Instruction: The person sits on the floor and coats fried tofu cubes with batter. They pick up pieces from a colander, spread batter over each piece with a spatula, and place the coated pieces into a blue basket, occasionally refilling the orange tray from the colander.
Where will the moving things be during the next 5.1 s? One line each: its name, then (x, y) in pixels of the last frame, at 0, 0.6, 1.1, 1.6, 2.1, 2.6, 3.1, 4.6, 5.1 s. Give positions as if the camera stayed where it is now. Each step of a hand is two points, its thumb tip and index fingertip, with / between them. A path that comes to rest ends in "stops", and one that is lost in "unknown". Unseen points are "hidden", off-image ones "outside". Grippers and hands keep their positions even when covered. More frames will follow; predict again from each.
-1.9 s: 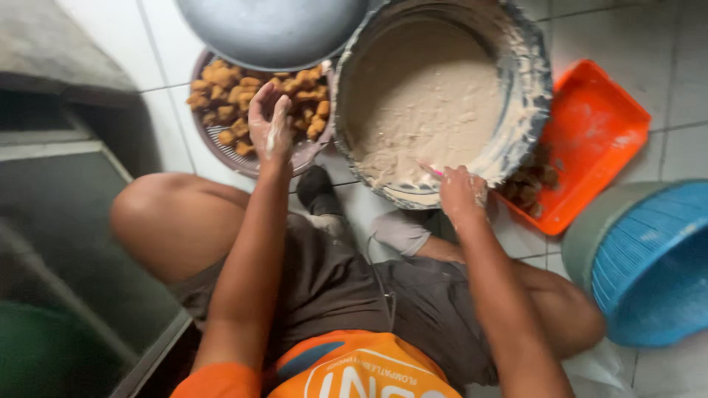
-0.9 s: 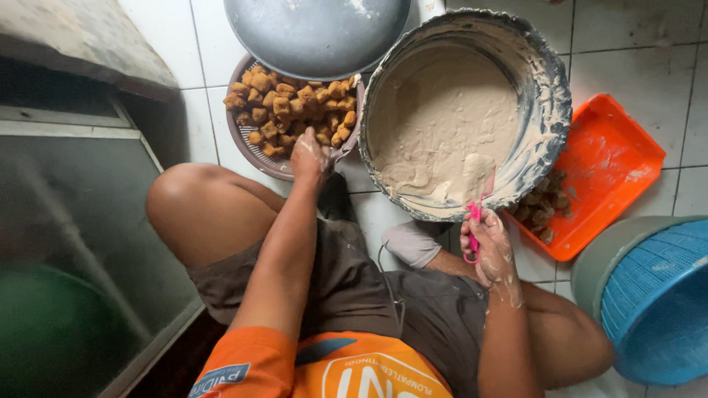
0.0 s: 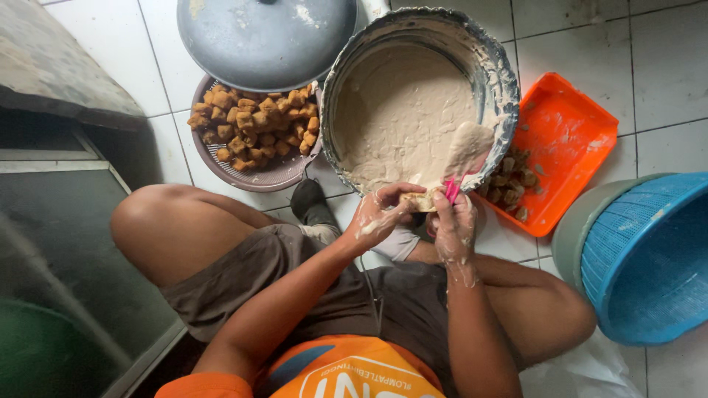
pink spatula: (452, 186) (448, 197) (501, 179) (517, 212) (492, 231) (559, 239) (537, 235) (405, 210) (438, 213)
fried tofu cube: (419, 200) (424, 164) (458, 144) (474, 186) (464, 205) (485, 218) (504, 239) hidden hidden
left hand: (415, 203)/(422, 195) (425, 163)/(419, 170) (450, 157)/(457, 131) (476, 206)/(476, 165) (466, 211)/(478, 178) (475, 234)/(483, 173) (490, 258)/(488, 187) (302, 131)/(303, 127) (298, 136)/(295, 140)
right hand: (437, 195)/(434, 194) (461, 202)/(431, 205) (500, 185)/(500, 181) (513, 223)/(521, 216) (504, 250)/(504, 243) (515, 254)/(506, 235) (491, 245)/(502, 229) (422, 218)/(422, 212) (443, 226)/(434, 219)

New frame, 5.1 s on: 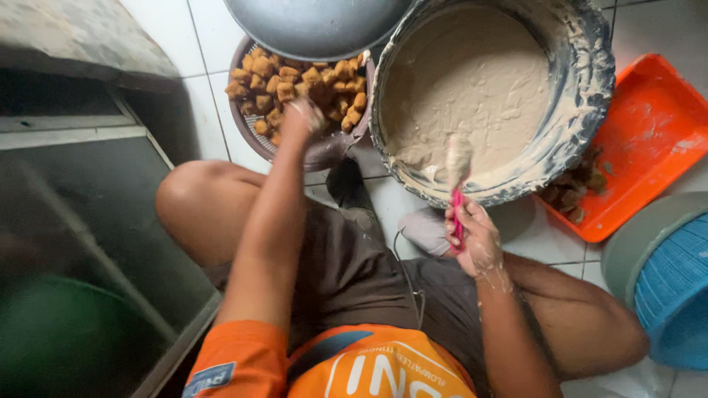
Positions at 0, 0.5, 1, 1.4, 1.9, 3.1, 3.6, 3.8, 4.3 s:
pink spatula: (457, 193) (474, 195) (511, 191) (530, 197) (526, 200) (516, 204) (519, 204) (492, 209) (499, 201)
fried tofu cube: hidden hidden (463, 171) (494, 200) (493, 203) (491, 182) (444, 156) (451, 159) (473, 192)
left hand: (315, 94)/(312, 97) (329, 112)/(321, 111) (453, 163)/(451, 160) (479, 201)/(482, 194) (476, 206)/(484, 199) (482, 207)/(484, 164) (450, 167)/(459, 141) (446, 165)/(460, 140) (482, 217)/(491, 180)
right hand: (460, 208)/(452, 199) (475, 210)/(473, 203) (475, 203)/(489, 195) (502, 203)/(507, 196) (506, 207)/(497, 206) (509, 220)/(516, 208) (516, 221)/(512, 215) (491, 228)/(489, 219) (501, 226)/(475, 228)

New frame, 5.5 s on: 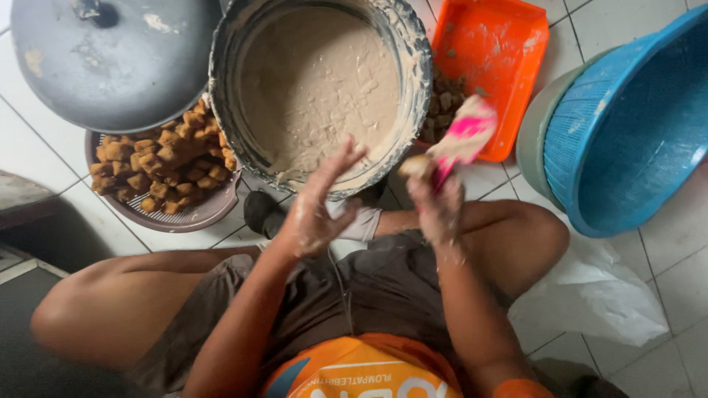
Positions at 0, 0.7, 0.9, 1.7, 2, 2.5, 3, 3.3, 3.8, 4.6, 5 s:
pink spatula: (448, 158) (400, 136) (343, 157) (365, 154) (378, 155) (388, 165) (376, 170) (377, 169) (385, 155) (367, 161) (341, 189)
fried tofu cube: hidden hidden hidden hidden hidden hidden hidden hidden (359, 172) (339, 179) (302, 165)
left hand: (359, 201)/(346, 134) (176, 164)/(152, 149) (188, 164)/(160, 150) outside/(198, 377) (160, 24)/outside (198, 166)/(195, 164) (201, 173)/(192, 181) (195, 145)/(194, 143) (352, 204)/(347, 189) (334, 178)/(339, 174) (300, 160)/(301, 167)
right hand: (415, 177)/(413, 166) (404, 146)/(401, 139) (358, 159)/(364, 162) (383, 155)/(374, 149) (384, 165)/(379, 161) (389, 184)/(384, 179) (376, 186)/(372, 183) (375, 180)/(372, 182) (358, 176)/(367, 166) (347, 180)/(351, 175) (351, 190)/(332, 204)

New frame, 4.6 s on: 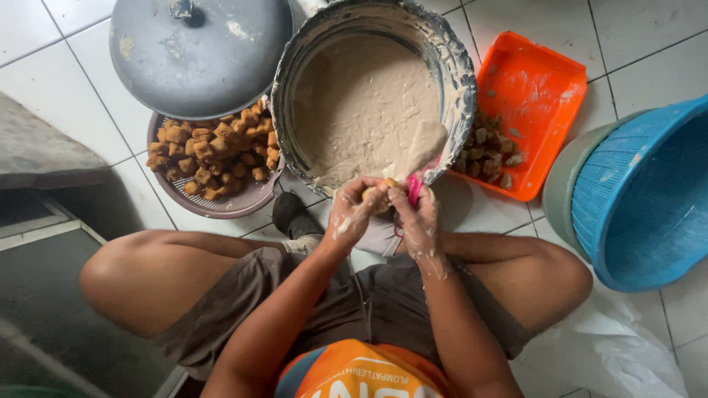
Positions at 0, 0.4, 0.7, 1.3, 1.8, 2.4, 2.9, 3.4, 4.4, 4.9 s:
pink spatula: (416, 177) (387, 199) (394, 192) (398, 188) (408, 189) (406, 196) (428, 198) (442, 192) (534, 155) (362, 153)
fried tofu cube: (385, 190) (353, 172) (370, 175) (357, 182) (374, 179) (353, 159) (372, 189) (404, 206) hidden hidden
left hand: (381, 188)/(385, 185) (352, 166)/(350, 173) (374, 178)/(371, 167) (354, 189)/(344, 156) (371, 201)/(357, 152) (351, 171)/(347, 144) (371, 206)/(365, 162) (386, 221)/(380, 161) (312, 187)/(309, 162) (265, 162)/(258, 145)
right hand: (393, 192)/(397, 188) (397, 202)/(375, 213) (396, 202)/(378, 205) (402, 199)/(403, 192) (406, 202)/(412, 195) (407, 209)/(412, 201) (394, 213)/(396, 196) (406, 213)/(416, 195) (509, 144)/(521, 154) (372, 180)/(377, 170)

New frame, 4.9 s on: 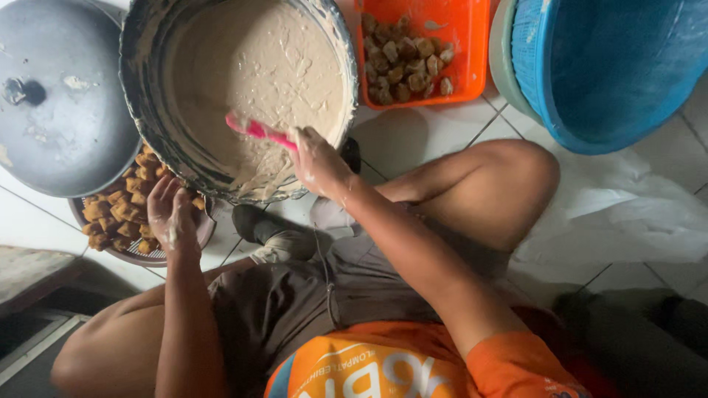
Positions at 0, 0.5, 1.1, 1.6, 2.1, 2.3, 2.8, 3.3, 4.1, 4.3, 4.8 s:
pink spatula: (269, 133) (316, 117) (296, 151) (321, 115) (300, 159) (296, 153) (288, 156) (309, 136) (314, 138) (315, 140) (314, 126)
fried tofu cube: hidden hidden hidden hidden hidden hidden hidden (271, 168) (243, 142) (239, 154) (231, 163)
left hand: (181, 190)/(168, 176) (173, 200)/(154, 199) (192, 180)/(188, 184) (198, 182)/(197, 180) (197, 198)/(198, 199) (193, 203)/(191, 205) (258, 163)/(267, 163) (290, 167)/(295, 162) (264, 143)/(272, 137) (259, 150)/(259, 126) (264, 176)/(248, 128)
right hand: (293, 155)/(295, 141) (326, 125)/(325, 117) (309, 149)/(308, 142) (329, 122)/(323, 121) (311, 173)/(307, 166) (304, 165)/(302, 162) (281, 186)/(287, 168) (297, 156)/(303, 156) (319, 145)/(310, 159) (321, 147)/(321, 149) (318, 139)/(324, 132)

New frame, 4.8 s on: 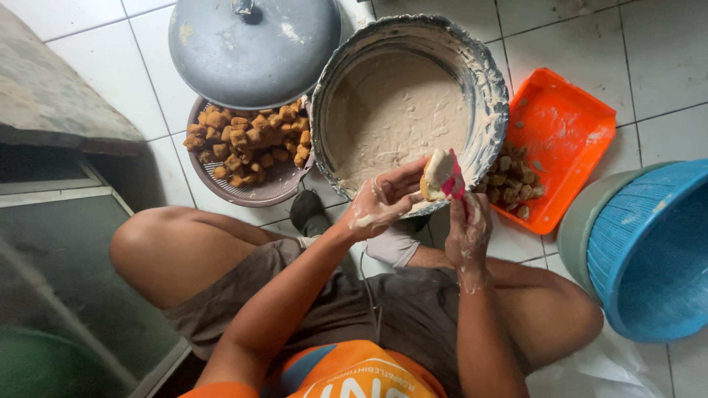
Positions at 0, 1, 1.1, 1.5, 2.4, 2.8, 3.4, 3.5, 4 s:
pink spatula: (456, 188) (440, 196) (435, 194) (476, 199) (538, 181) (570, 195) (410, 172) (406, 179) (390, 198)
fried tofu cube: (433, 181) (405, 169) (409, 173) (421, 199) (520, 188) (540, 203) stops
left hand: (419, 199)/(427, 162) (404, 179)/(408, 158) (410, 184)/(411, 162) (417, 211)/(424, 187) (351, 182)/(344, 157) (317, 166)/(310, 148) (293, 170)/(278, 157) (292, 172)/(278, 159) (304, 155)/(297, 157)
right hand: (457, 198)/(455, 195) (443, 210)/(437, 214) (443, 208)/(429, 215) (427, 214)/(439, 196) (507, 182)/(520, 193) (542, 183)/(557, 201) (426, 182)/(425, 181) (420, 189)/(420, 191) (402, 208)/(395, 203)

